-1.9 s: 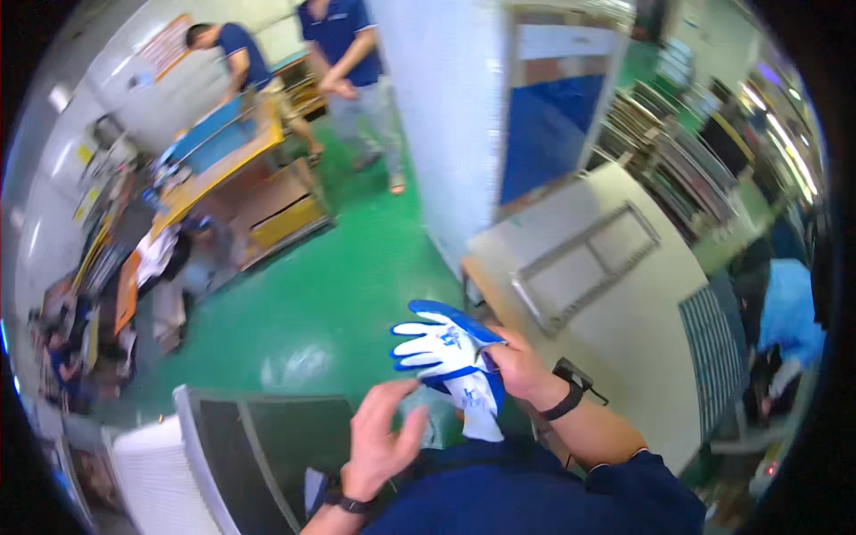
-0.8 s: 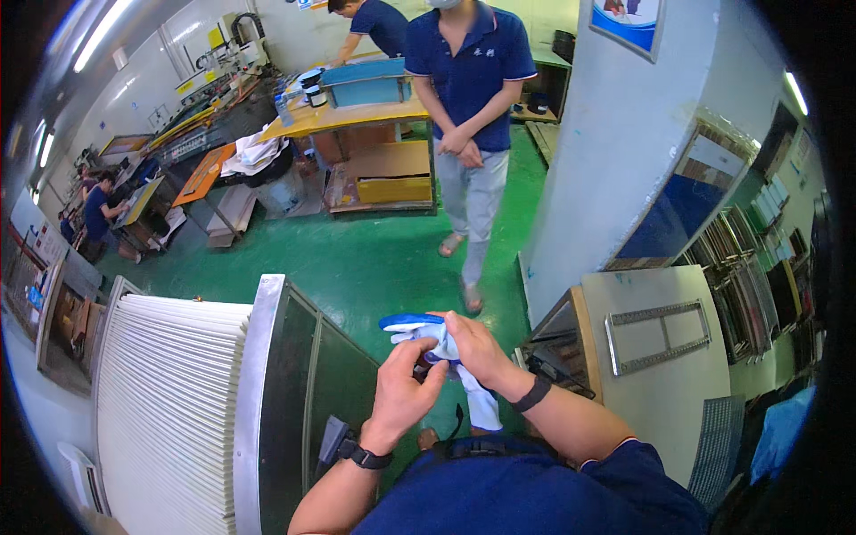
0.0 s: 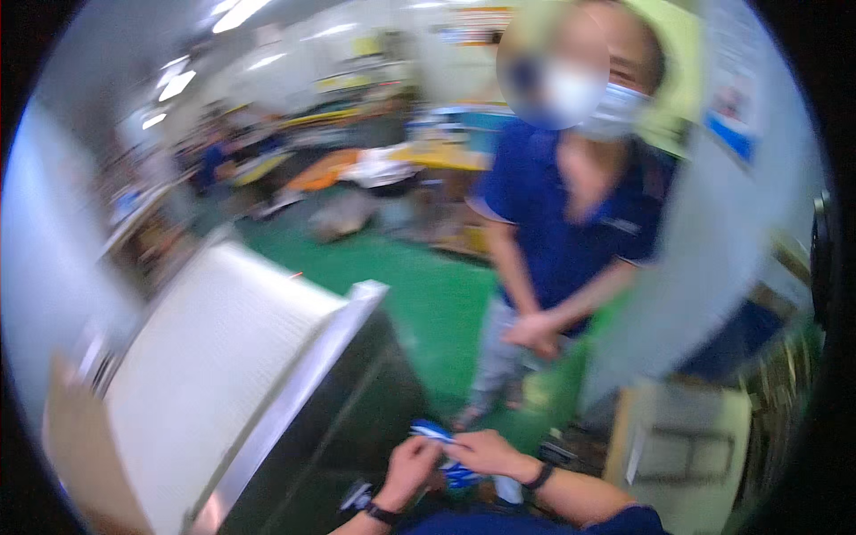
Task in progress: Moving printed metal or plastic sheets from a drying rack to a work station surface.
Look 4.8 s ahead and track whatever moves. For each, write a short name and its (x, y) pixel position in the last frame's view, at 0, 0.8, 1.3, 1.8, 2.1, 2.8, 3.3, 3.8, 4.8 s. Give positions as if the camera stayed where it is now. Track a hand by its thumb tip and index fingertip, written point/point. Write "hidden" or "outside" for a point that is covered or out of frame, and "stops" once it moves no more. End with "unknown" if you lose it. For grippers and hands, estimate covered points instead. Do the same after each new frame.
left hand: (438, 448)/(443, 450) outside outside outside outside outside outside outside unknown
right hand: (447, 451)/(460, 453) outside outside outside outside unknown

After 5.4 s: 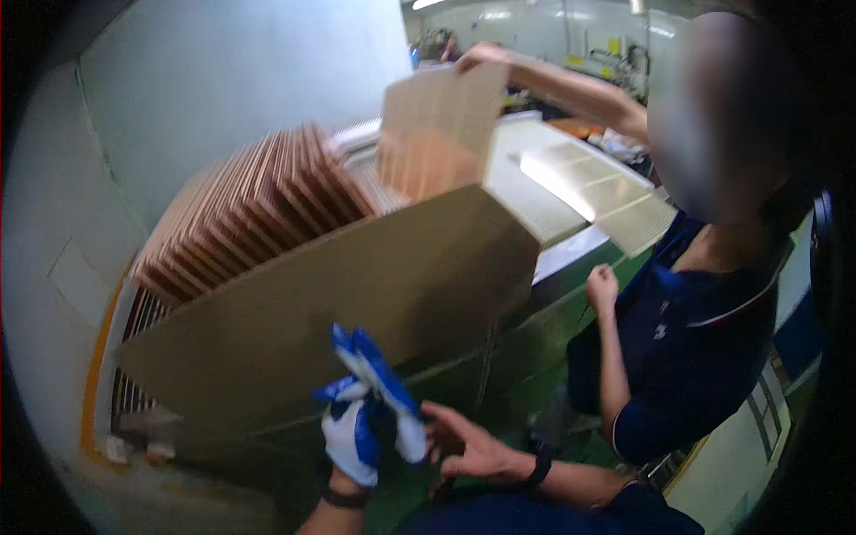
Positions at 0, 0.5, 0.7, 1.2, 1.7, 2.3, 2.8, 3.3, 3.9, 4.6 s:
left hand: (361, 399)/(364, 389) (373, 381)/(385, 374) (386, 381)/(403, 371) (463, 421)/(466, 419) (460, 419)/(457, 421) (472, 442)/(474, 438) (485, 444)/(473, 443) (492, 446)/(485, 444) (492, 467)/(480, 465) (514, 453)/(511, 444)
right hand: (438, 462)/(425, 410) (484, 390)/(474, 393) (507, 371)/(496, 365) (477, 416)/(477, 416) (481, 408)/(481, 420) (475, 444)/(467, 436) (470, 415)/(460, 411) (483, 387)/(476, 382) (465, 374)/(452, 363) (528, 359)/(493, 368)

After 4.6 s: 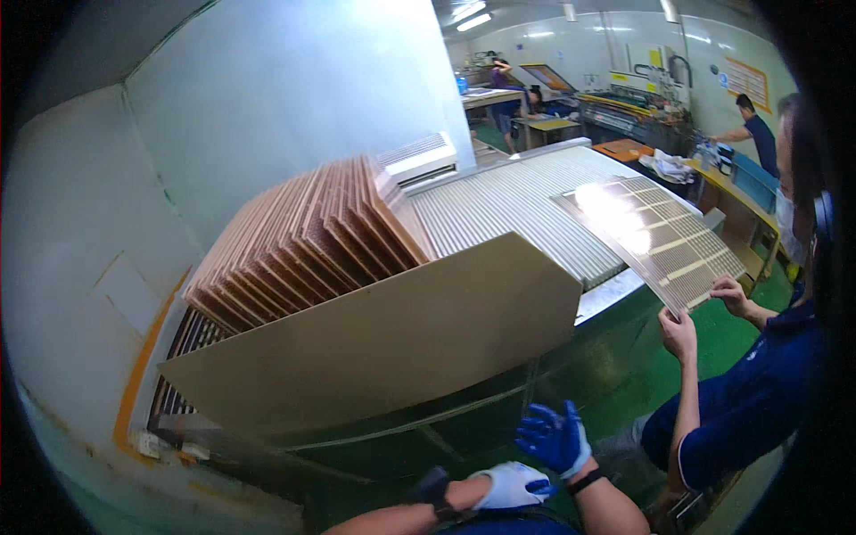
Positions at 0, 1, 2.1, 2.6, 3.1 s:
stack of printed copper sheets: (314, 241) (355, 255) (369, 263) (429, 216) (487, 250)
left hand: (542, 493)/(541, 484) (338, 163)/(329, 182) (392, 174)/(376, 184) (451, 152)/(433, 154) (417, 133)/(421, 164)
right hand: (572, 400)/(537, 407) (655, 274)/(635, 262) (567, 219)/(554, 215) (570, 166)/(577, 153) (602, 156)/(595, 156)

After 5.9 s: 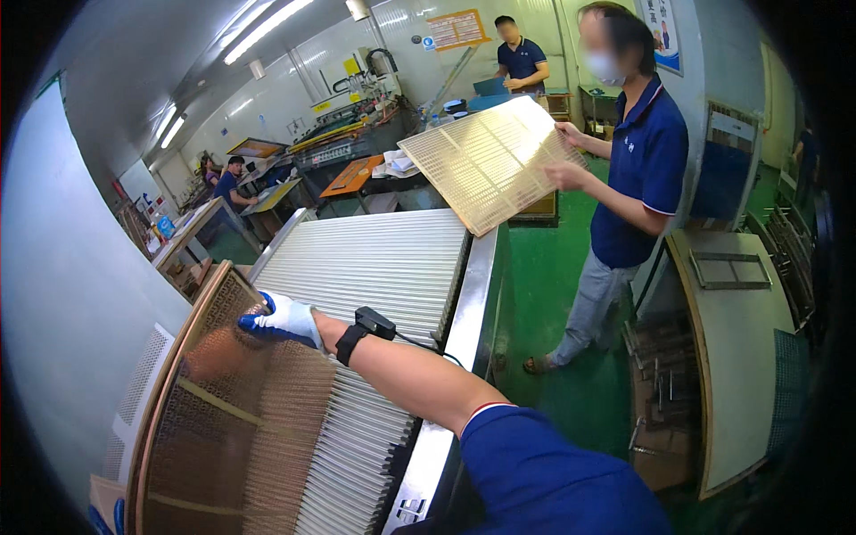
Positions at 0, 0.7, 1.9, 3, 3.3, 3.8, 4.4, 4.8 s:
stack of printed copper sheets: (234, 421) (255, 438) (232, 445) (265, 420) (272, 415) (273, 413) (253, 431) (236, 457)
bunch of printed copper sheets: hidden outside (132, 431) hidden hidden hidden hidden hidden
right hand: (244, 320)/(247, 313) (282, 288)/(275, 297) (267, 309)/(263, 301) (289, 274)/(282, 286) (289, 275)/(283, 285) (300, 265)/(291, 276) (283, 280)/(277, 294) (271, 295)/(269, 299)

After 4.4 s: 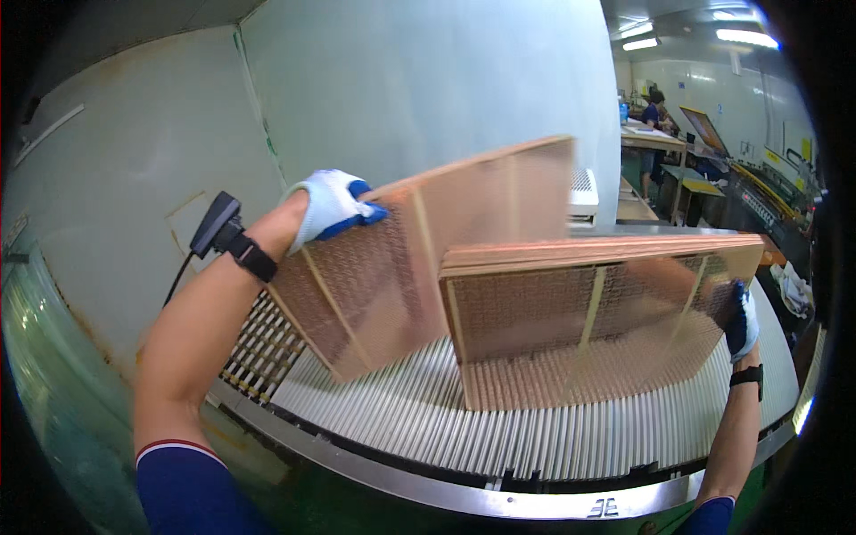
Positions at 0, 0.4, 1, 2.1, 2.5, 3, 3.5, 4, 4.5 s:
stack of printed copper sheets: (595, 321) (572, 320) (640, 306) (627, 296) (741, 306) (759, 308) (722, 325) (782, 301) (811, 318)
left hand: (382, 215)/(357, 215) (431, 215)/(442, 244) (431, 201)/(473, 220) (400, 225)/(423, 243) (574, 226)/(591, 264) (653, 306)/(631, 278) (571, 367)/(575, 357) (719, 347)/(728, 345) (792, 312)/(801, 308)
right hand: (739, 282)/(726, 283) (734, 283)/(725, 280) (722, 280)/(715, 272) (709, 307)/(701, 306) (781, 315)/(776, 315) (795, 327)/(789, 325) (783, 353)/(776, 341) (810, 333)/(806, 333) unknown

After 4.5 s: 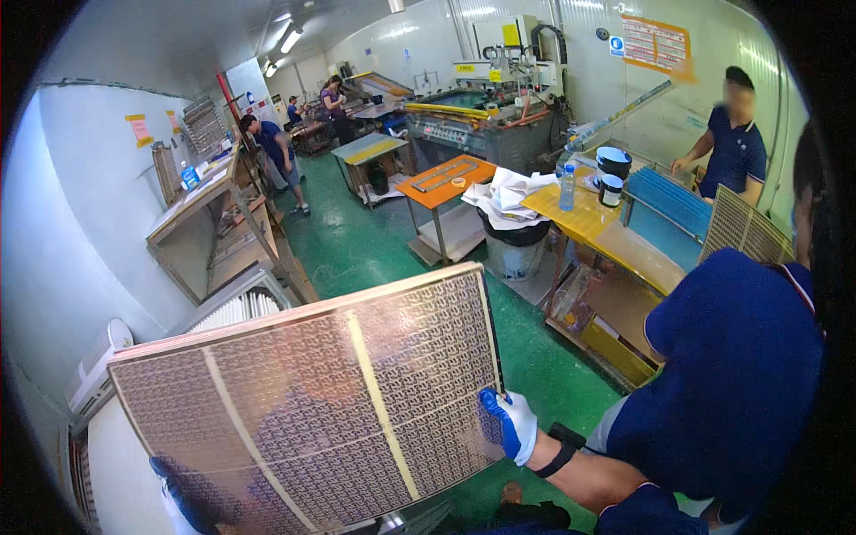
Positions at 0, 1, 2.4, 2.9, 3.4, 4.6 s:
stack of printed copper sheets: (314, 408) (371, 229) (309, 166) (309, 157) (314, 148) (343, 117)
left hand: (159, 466)/(153, 468) (290, 246)/(300, 249) (280, 188)/(282, 186) (286, 177)/(285, 175) (292, 158)/(294, 157) (327, 127)/(331, 129)
right hand: (482, 396)/(476, 404) (445, 222)/(443, 231) (333, 150)/(337, 156) (330, 143)/(334, 148) (334, 141)/(336, 146) (355, 106)/(357, 112)

